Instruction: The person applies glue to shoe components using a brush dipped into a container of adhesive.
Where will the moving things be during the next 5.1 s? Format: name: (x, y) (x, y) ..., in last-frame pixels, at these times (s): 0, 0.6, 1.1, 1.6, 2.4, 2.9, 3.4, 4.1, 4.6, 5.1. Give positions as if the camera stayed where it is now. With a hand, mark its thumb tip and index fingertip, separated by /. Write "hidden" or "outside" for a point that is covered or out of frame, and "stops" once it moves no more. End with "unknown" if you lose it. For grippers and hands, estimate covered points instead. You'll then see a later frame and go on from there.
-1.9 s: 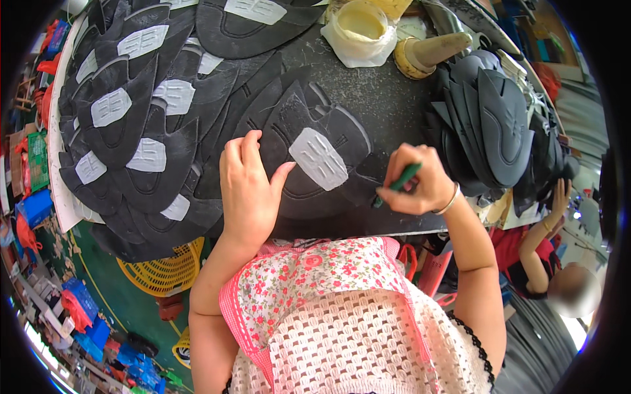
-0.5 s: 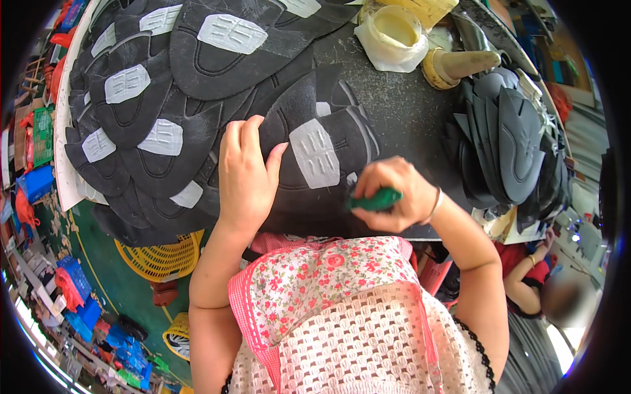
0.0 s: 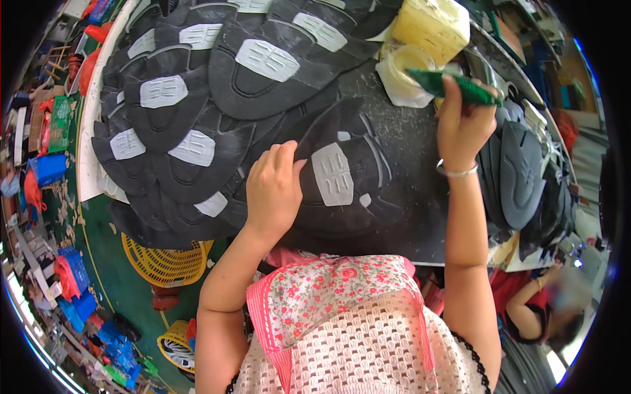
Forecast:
green glue brush: (454, 87) (431, 93) (371, 177) (412, 134) (392, 120) (386, 221) (424, 108) (409, 117) (450, 130) (449, 150)
black shoe upper with grey patch: (332, 174) (179, 2) outside stops
black shoe upper with grey patch: hidden (340, 184) (343, 185) (344, 179) (165, 38) stops
black shoe upper with grey patch: hidden hidden hidden hidden (337, 161) (335, 163) (221, 84) (119, 113) stops
black shoe upper with grey patch: hidden hidden hidden hidden hidden hidden (325, 145) (325, 145) (325, 144) (353, 185)
left hand: (300, 162)/(290, 146) (146, 19)/(123, 27) (311, 186)/(291, 152) (312, 181)/(293, 159) (241, 92)/(213, 73) (306, 156)/(292, 120) (179, 92)/(165, 86) (202, 122)/(162, 98) (301, 179)/(316, 157) (334, 235)/(348, 212)
right hand: (440, 77)/(457, 81) (430, 83)/(445, 88) (355, 186)/(368, 169) (393, 129)/(413, 131) (373, 122)/(389, 114) (365, 232)/(385, 218) (407, 99)/(425, 107) (392, 112)/(412, 115) (439, 122)/(457, 126) (442, 141)/(459, 142)

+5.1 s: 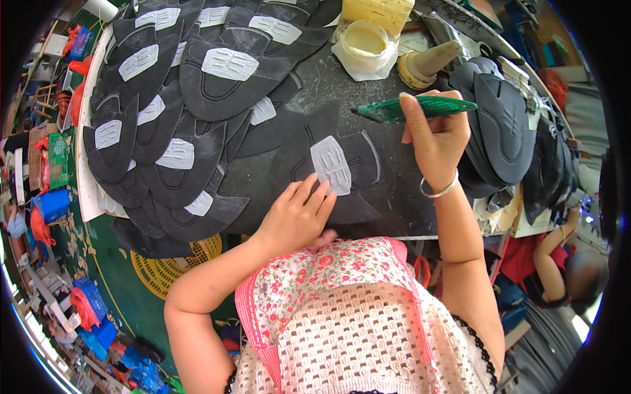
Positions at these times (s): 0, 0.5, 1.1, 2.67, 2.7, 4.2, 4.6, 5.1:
green glue brush: (414, 108) (425, 115) (344, 128) (396, 64) (384, 74) (389, 20) (400, 20) (400, 20)
black shoe upper with grey patch: (331, 165) (181, 158) stops
black shoe upper with grey patch: (262, 111) (277, 74) (319, 171) (201, 109) stops
left hand: (322, 219)/(331, 193) (253, 102)/(250, 98) (326, 231)/(326, 201) (205, 136)/(189, 130) (209, 137)/(193, 130) (165, 188)/(144, 185) (277, 176)/(260, 159) (502, 172)/(507, 122)
right hand: (404, 100)/(425, 99) (412, 106)/(429, 109) (334, 129)/(352, 120) (386, 59)/(401, 64) (375, 70)/(390, 74) (375, 14)/(412, 2) (524, 108)/(537, 120) (513, 167)/(503, 157)

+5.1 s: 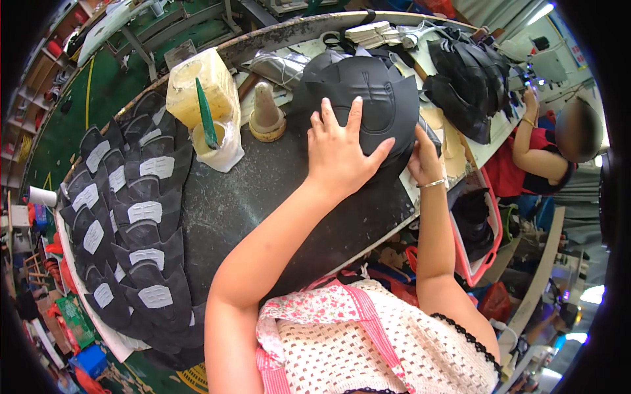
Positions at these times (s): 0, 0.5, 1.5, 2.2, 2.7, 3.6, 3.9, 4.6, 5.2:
green glue brush: (206, 114) (206, 114) (206, 114) (199, 18) (379, 152) (368, 131) (349, 140) stops
yellow plastic glue container: (205, 108) (205, 108) (205, 108) (206, 24) (377, 132) (361, 116) (342, 124) stops
stack of black shoe uppers: (360, 110) (343, 180) (263, 258) (259, 251) (272, 241) (272, 241) (266, 237) (275, 236) (215, 243)
left hand: (389, 147)/(360, 100) (303, 212)/(312, 185) (233, 281)/(177, 259) (223, 273)/(177, 246) (240, 191)/(209, 149) (242, 146)/(227, 114) (225, 284)/(184, 264) (280, 298)/(235, 260) (268, 311)/(208, 270)
right hand: (416, 120)/(404, 118) (372, 246)/(427, 196) (260, 56)/(274, 36) outside (392, 133)/(404, 78) (381, 117)/(388, 72) (318, 203)/(318, 163) (313, 225)/(310, 179) (299, 249)/(281, 196)

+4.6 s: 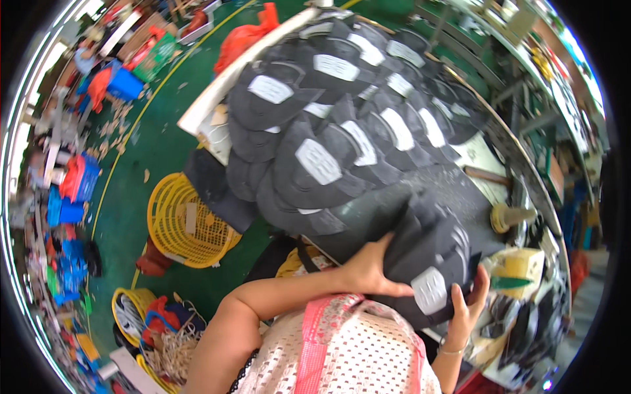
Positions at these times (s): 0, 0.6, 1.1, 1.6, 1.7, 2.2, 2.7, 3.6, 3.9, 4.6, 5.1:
stack of black shoe uppers: (429, 261) (428, 220) (418, 257) (418, 257) (418, 257) (421, 254) (432, 247) (424, 256) (429, 249) (421, 254) (417, 269)
small stack of black shoe uppers: hidden (427, 276) (439, 288) (314, 171) (302, 161) stops
left hand: (408, 296)/(402, 237) (402, 295)/(417, 228) (402, 306)/(424, 240) (284, 166)/(281, 145) (280, 157)/(275, 141) (379, 271)/(367, 236) (403, 256)/(388, 203) (386, 229)/(377, 205) (396, 214)/(396, 207) (414, 267)/(407, 208) (423, 248)/(426, 193)
right hand: (455, 287)/(479, 268) (439, 287)/(467, 254) (452, 310)/(486, 261) (375, 165)/(390, 150) (413, 199)/(431, 176) (439, 277)/(458, 258) (448, 275)/(468, 246) (416, 273)/(422, 238) (444, 229)/(452, 204) (442, 258)/(463, 233) (471, 272)/(499, 272)

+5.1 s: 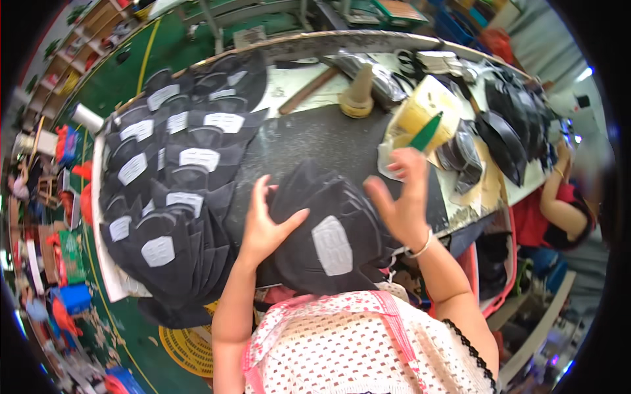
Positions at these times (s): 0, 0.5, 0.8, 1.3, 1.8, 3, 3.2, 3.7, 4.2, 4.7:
green glue brush: (424, 135) (439, 141) (426, 166) (348, 215) (388, 195) (377, 175) (345, 172) (393, 209) (460, 115) (489, 59)
beige cone-shaped mallet: (359, 94) (359, 94) (359, 94) (359, 94) (359, 94) (359, 94) (359, 94) (359, 94) (364, 93) (471, 79)
black shoe upper with grey patch: (332, 245) (327, 236) (327, 236) (328, 244) (329, 239) (292, 86) stops
black shoe upper with grey patch: hidden hidden hidden hidden hidden (329, 239) (333, 240) (332, 238) (330, 228) (327, 204)
left hand: (305, 216)/(267, 175) (309, 244)/(275, 208) (313, 251)/(278, 215) (311, 245)/(283, 216) (308, 239)/(286, 217) (306, 241)/(282, 213) (309, 240)/(287, 213) (310, 237)/(290, 220) (296, 222)/(289, 213) (291, 194)/(284, 193)
right hand: (369, 184)/(395, 155) (442, 135)/(454, 144) (437, 151)/(442, 153) (339, 221)/(350, 201) (380, 196)/(398, 190) (378, 167)/(387, 165) (323, 187)/(343, 170) (378, 219)/(395, 210) (355, 82)/(373, 72) (468, 81)/(474, 76)

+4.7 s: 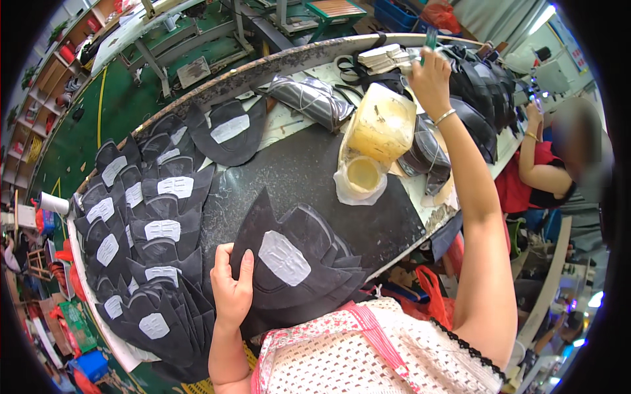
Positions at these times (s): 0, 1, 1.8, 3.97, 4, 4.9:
green glue brush: (430, 43) (496, 109) (380, 170) (388, 177) (372, 183) (337, 213)
beige cone-shaped mallet: (414, 71) hidden (427, 114) stops
shiny tied bundle of dark pieces: (309, 100) (454, 108) (421, 164) stops
black shoe upper with grey patch: (284, 258) (277, 214) (307, 101) stops
left hand: (249, 253)/(244, 252) (229, 215)/(223, 200) (275, 281)/(233, 262) (275, 268)/(243, 248) (277, 280)/(241, 261) (283, 283)/(255, 261)
right hand: (412, 73)/(417, 66) (445, 142)/(469, 130) (377, 171)/(381, 168) (381, 165)/(381, 174) (373, 169)/(373, 179) (321, 223)/(334, 220)

